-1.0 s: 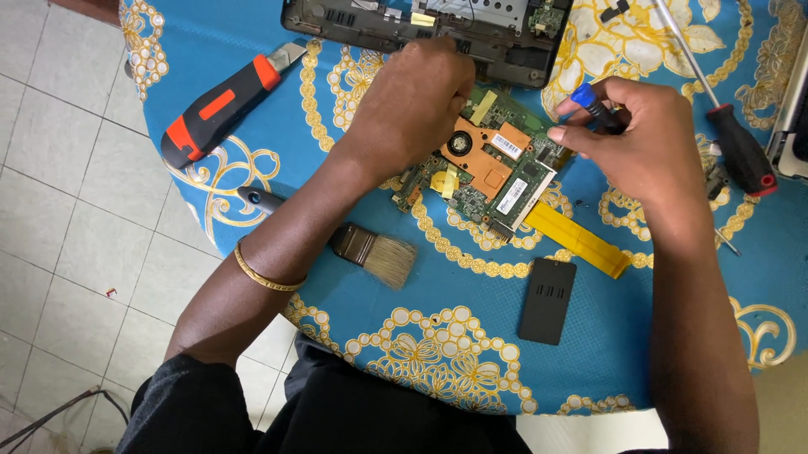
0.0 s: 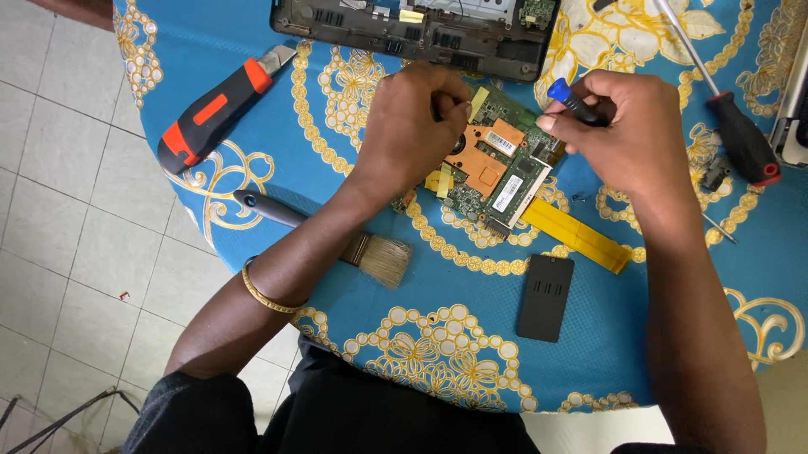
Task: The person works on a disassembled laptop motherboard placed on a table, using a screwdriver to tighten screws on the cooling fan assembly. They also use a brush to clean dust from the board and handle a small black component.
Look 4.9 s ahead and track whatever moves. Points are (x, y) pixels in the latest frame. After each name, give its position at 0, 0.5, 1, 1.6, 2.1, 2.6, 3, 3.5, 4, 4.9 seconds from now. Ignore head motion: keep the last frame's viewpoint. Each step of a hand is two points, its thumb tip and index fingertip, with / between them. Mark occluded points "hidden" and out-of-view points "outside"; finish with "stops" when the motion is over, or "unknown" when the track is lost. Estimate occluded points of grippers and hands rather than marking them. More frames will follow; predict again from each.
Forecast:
small black screwdriver with blue cap: (574, 103) (570, 105) (568, 106) (571, 109) (631, 87) (621, 98) (596, 107) (592, 111) (579, 112) (596, 116)
left hand: (455, 104)/(467, 110) (452, 93)/(456, 107) (439, 101)/(450, 111) (339, 258)/(355, 249) (410, 433)/(419, 424) (347, 192)/(363, 178) (443, 85)/(441, 111) (453, 113)/(463, 77) (391, 116)/(395, 120) (342, 200)/(344, 184)
right hand: (539, 122)/(552, 113) (539, 120)/(556, 115) (539, 123)/(557, 120) (538, 124)/(553, 122) (569, 108)/(580, 98) (563, 122)/(574, 116) (551, 134)/(561, 123) (549, 137)/(559, 130) (539, 135)/(549, 128) (557, 127)/(551, 109)

